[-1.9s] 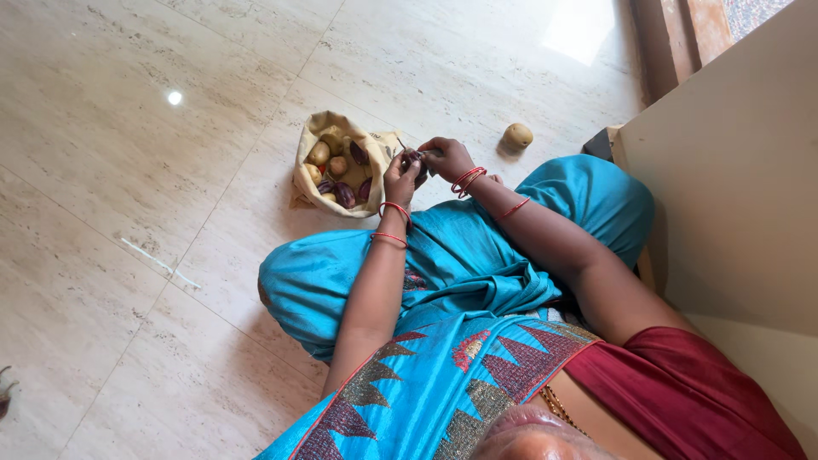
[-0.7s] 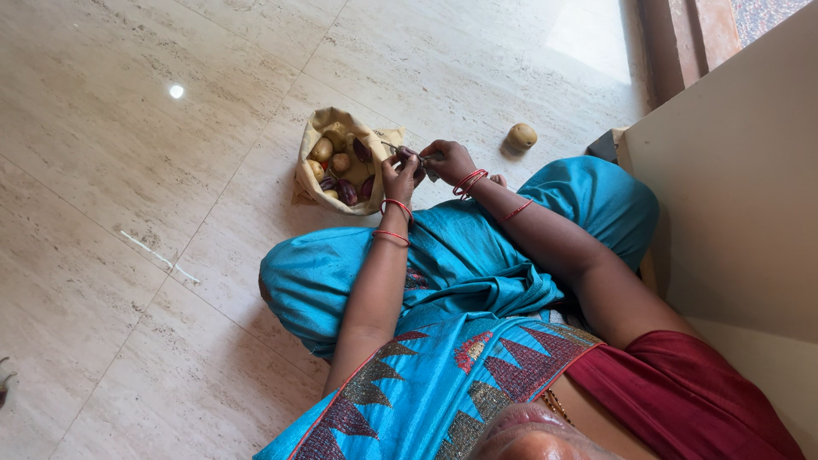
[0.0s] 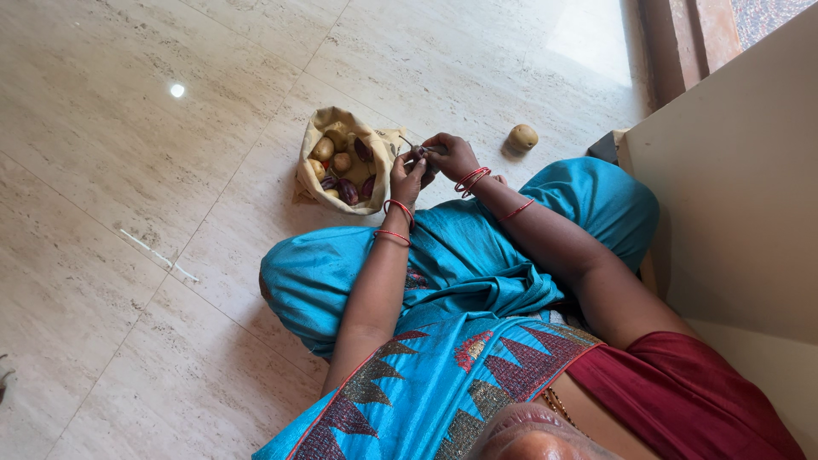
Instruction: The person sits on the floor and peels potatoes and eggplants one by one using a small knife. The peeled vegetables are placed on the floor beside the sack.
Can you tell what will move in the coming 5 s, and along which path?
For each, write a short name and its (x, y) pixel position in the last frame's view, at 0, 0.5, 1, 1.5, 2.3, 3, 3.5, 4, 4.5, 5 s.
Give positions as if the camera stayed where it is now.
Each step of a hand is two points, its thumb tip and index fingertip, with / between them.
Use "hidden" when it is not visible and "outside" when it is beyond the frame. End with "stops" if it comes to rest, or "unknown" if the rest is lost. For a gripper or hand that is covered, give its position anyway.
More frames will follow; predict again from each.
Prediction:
left hand: (423, 160)/(418, 153) (420, 159)/(410, 152) (429, 163)/(424, 152) (415, 156)/(410, 144) (428, 161)/(419, 154) (411, 153)/(405, 143) (420, 156)/(418, 144) (414, 154)/(405, 148) (424, 159)/(419, 150) (410, 153)/(398, 141)

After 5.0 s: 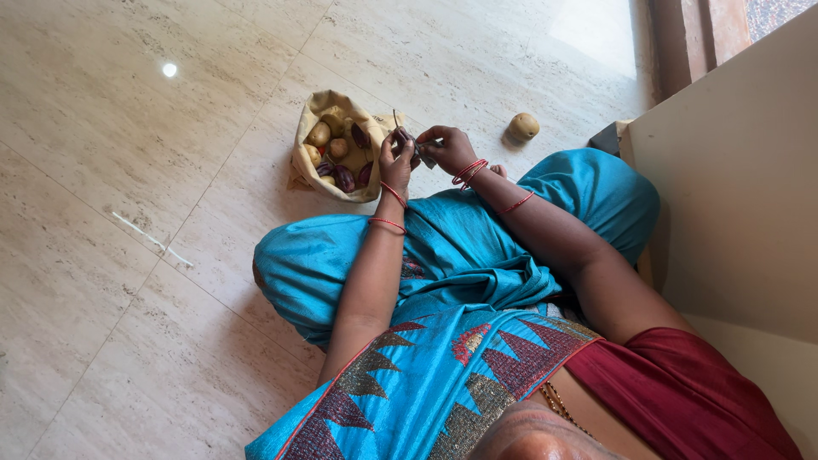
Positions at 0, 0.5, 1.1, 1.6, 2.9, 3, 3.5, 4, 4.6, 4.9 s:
small purple eggplant with stem: (405, 143) (424, 142) (403, 142) (421, 141) (417, 144) (418, 143) (407, 138) (423, 143) (412, 142) (407, 139)
small knife: (424, 153) (424, 153) (424, 153) (426, 134) (426, 138) (425, 134) (426, 149) (429, 137) (427, 144) (426, 150)
left hand: (411, 141)/(399, 130) (428, 149)/(421, 130) (407, 139)/(394, 132) (426, 151)/(419, 133) (421, 148)/(422, 136) (420, 147)/(420, 134) (403, 139)/(399, 134) (428, 149)/(416, 142) (415, 143)/(406, 134) (411, 142)/(400, 133)
right hand: (423, 148)/(422, 142) (432, 133)/(430, 125) (422, 148)/(421, 142) (429, 136)/(428, 126) (426, 136)/(426, 128) (426, 135)/(426, 126) (423, 142)/(422, 137) (429, 133)/(428, 127) (424, 142)/(425, 134) (424, 146)/(424, 139)

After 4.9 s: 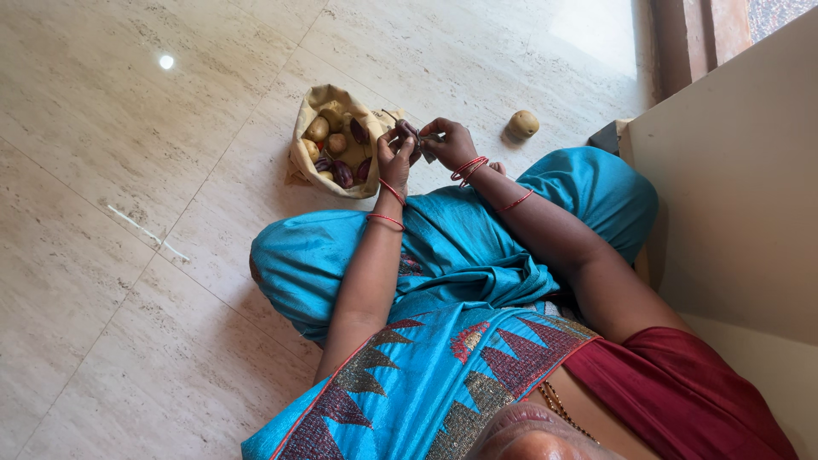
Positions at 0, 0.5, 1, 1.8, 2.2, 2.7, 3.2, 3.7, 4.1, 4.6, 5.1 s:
small knife: (427, 147) (430, 133) (428, 140) (428, 134) (426, 137) (427, 148) (427, 129) (426, 139) (426, 136) (426, 142) (426, 147)
left hand: (411, 138)/(401, 129) (429, 146)/(416, 137) (416, 138)/(405, 131) (424, 144)/(419, 134) (418, 141)/(417, 132) (401, 140)/(396, 127) (420, 144)/(420, 131) (416, 138)/(411, 130) (417, 143)/(407, 127) (425, 145)/(418, 131) (404, 140)/(393, 128)

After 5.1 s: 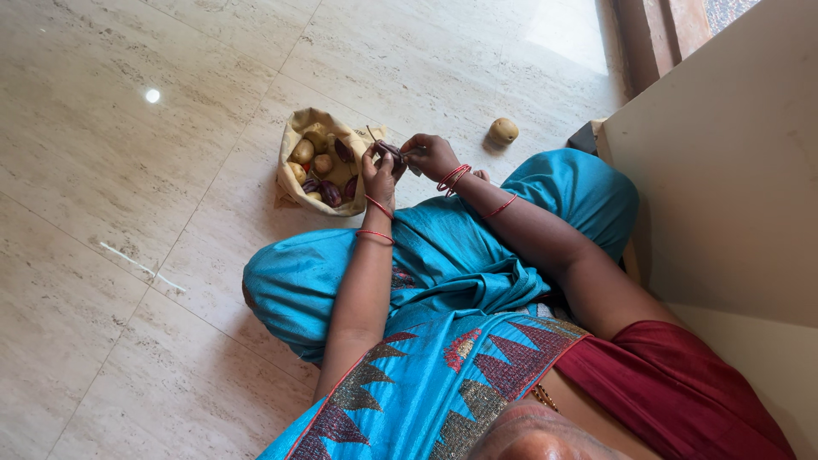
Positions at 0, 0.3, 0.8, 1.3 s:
left hand: (389, 155)/(377, 143) (401, 157)/(394, 145) stops

